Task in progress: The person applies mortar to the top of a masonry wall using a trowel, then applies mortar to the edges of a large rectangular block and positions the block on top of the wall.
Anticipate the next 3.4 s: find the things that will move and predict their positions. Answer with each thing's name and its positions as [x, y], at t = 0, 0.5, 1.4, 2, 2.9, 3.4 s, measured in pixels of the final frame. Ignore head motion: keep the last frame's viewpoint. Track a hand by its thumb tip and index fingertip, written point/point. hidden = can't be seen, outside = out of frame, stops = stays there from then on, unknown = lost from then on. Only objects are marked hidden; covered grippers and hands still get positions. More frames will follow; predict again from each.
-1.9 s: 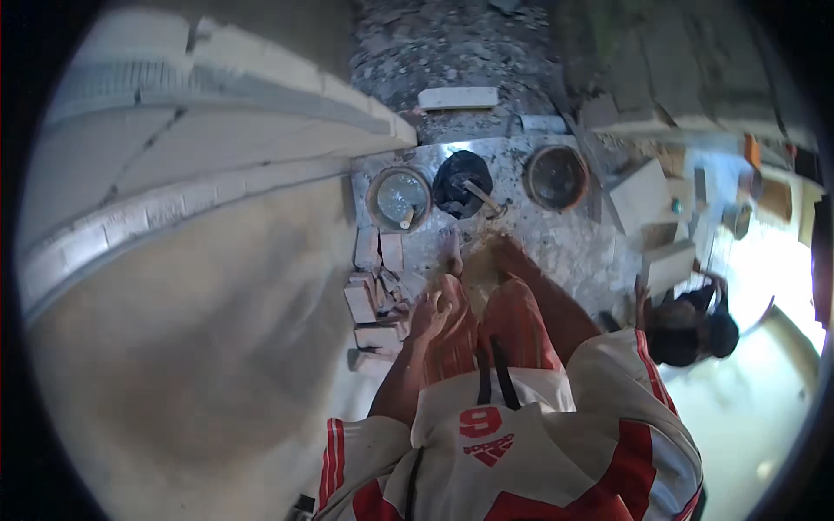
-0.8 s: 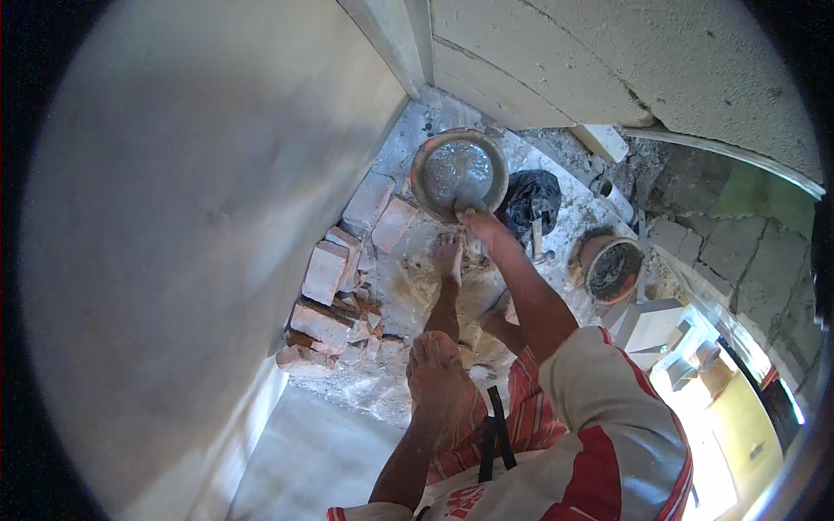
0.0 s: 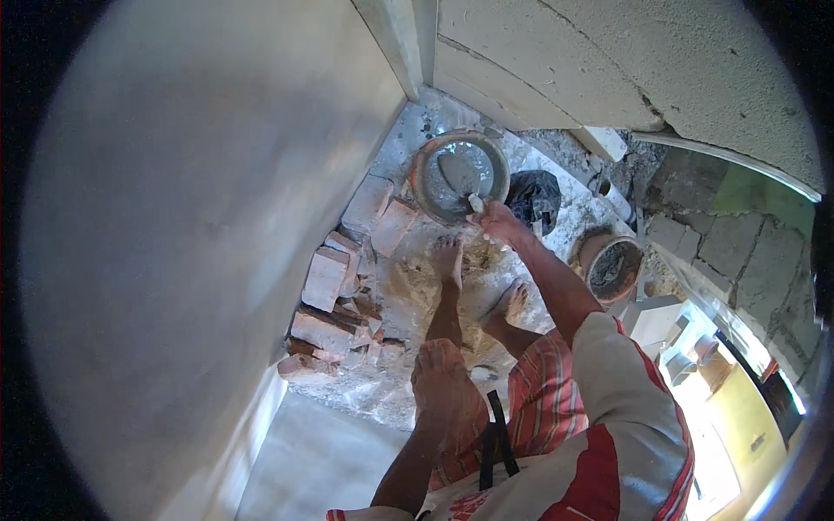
masonry trowel with wooden handle: [469, 191] [484, 195] [498, 236] hidden hidden hidden
right hand: [473, 214]/[482, 217] [486, 206]/[492, 204] [503, 249]/[497, 231] unknown

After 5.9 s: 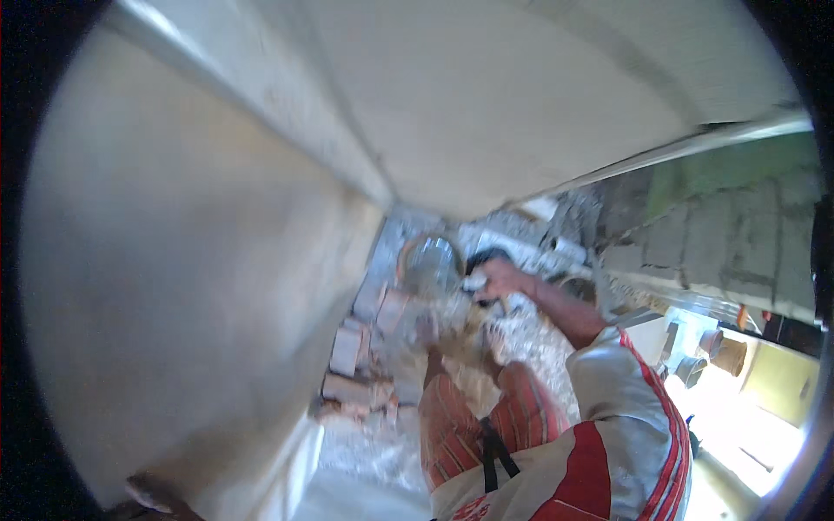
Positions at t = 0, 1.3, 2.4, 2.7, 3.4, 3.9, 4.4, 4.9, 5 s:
masonry trowel with wooden handle: [459, 283] hidden hidden hidden hidden hidden [753, 197] hidden hidden

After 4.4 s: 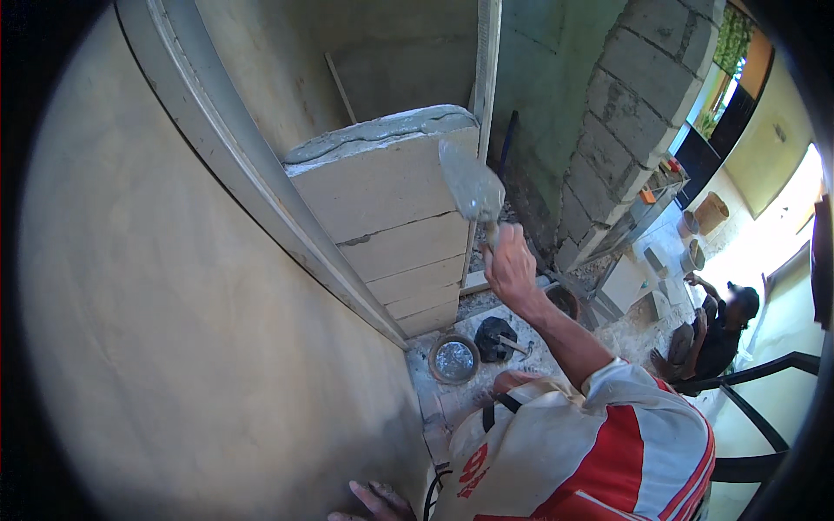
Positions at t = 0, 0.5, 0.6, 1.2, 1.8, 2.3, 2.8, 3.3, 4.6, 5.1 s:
masonry trowel with wooden handle: [483, 212] [472, 180] [452, 191] [404, 223] [349, 209] [459, 210] [437, 206] [402, 195] [376, 147] [441, 253]
right hand: [489, 252]/[501, 235] [461, 239]/[483, 219] [439, 246]/[462, 226] [411, 271]/[423, 241] [392, 257]/[392, 232] [449, 260]/[457, 238] [419, 255]/[419, 245] [390, 237]/[406, 216] [374, 173]/[358, 186] [430, 289]/[423, 293]

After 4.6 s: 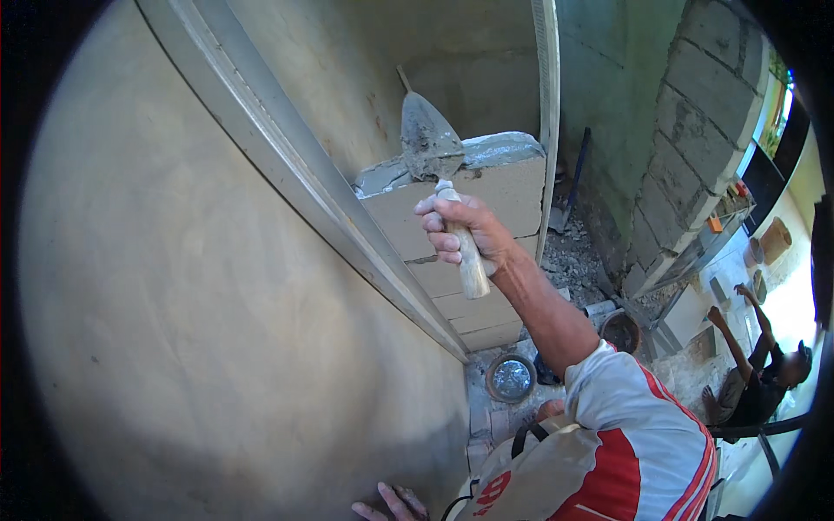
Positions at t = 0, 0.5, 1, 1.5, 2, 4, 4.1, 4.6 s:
masonry trowel with wooden handle: [442, 177] [502, 281] [484, 238] [439, 275] [534, 198] [439, 160] [442, 155] [475, 153]
left hand: [405, 490]/[379, 482] [406, 493]/[382, 483] [403, 488]/[380, 481] [407, 491]/[381, 485] [407, 491]/[381, 484] [422, 495]/[390, 485] [416, 493]/[386, 484] [409, 491]/[384, 483]
right hand: [439, 204]/[424, 213] [488, 316]/[482, 318] [478, 264]/[466, 274] [432, 307]/[438, 312] [560, 226]/[572, 208] [465, 198]/[470, 196] [474, 188]/[479, 187] [511, 189]/[516, 189]

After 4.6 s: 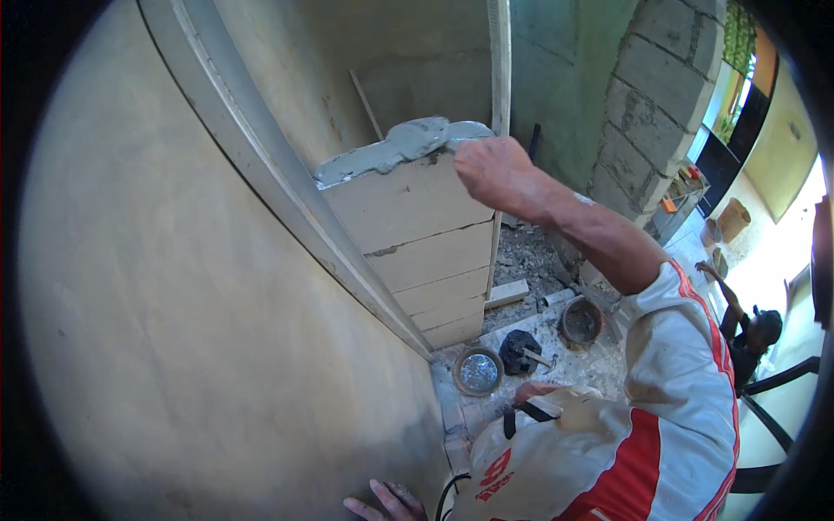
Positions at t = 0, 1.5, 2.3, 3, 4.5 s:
masonry trowel with wooden handle: [434, 139] [402, 232] [571, 138] [375, 141] [402, 144]
left hand: [397, 485]/[371, 478] [384, 486]/[361, 480] [381, 484]/[354, 483] [246, 397]/[211, 397] [251, 382]/[210, 380]
right hand: [469, 172]/[474, 172] [405, 268]/[394, 270] [575, 172]/[554, 172] [407, 161]/[393, 161] [413, 156]/[398, 154]

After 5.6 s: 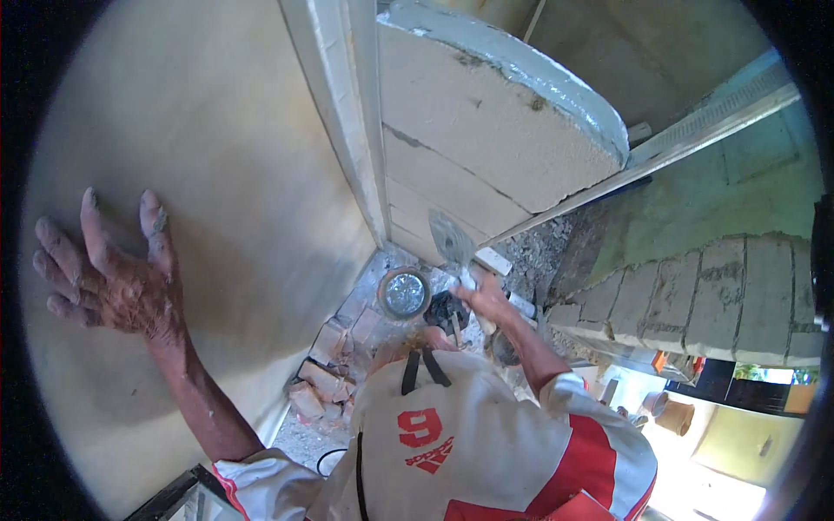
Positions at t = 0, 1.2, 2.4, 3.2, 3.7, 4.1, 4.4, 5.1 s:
masonry trowel with wooden handle: [464, 266] [399, 184] [574, 76] [581, 123] [535, 383] [494, 437] [482, 442] [514, 421]
left hand: [132, 212]/[69, 213] [136, 215]/[65, 221] [126, 214]/[70, 217] [121, 217]/[62, 219] [120, 215]/[71, 211] [123, 205]/[81, 201] [133, 228]/[93, 223] [437, 363]/[434, 342]
right hand: [448, 292]/[454, 292] [384, 213]/[397, 209] [578, 118]/[588, 115] [579, 157]/[580, 144] [523, 385]/[523, 390] [480, 438]/[476, 443] [473, 443]/[468, 450] [507, 421]/[503, 422]

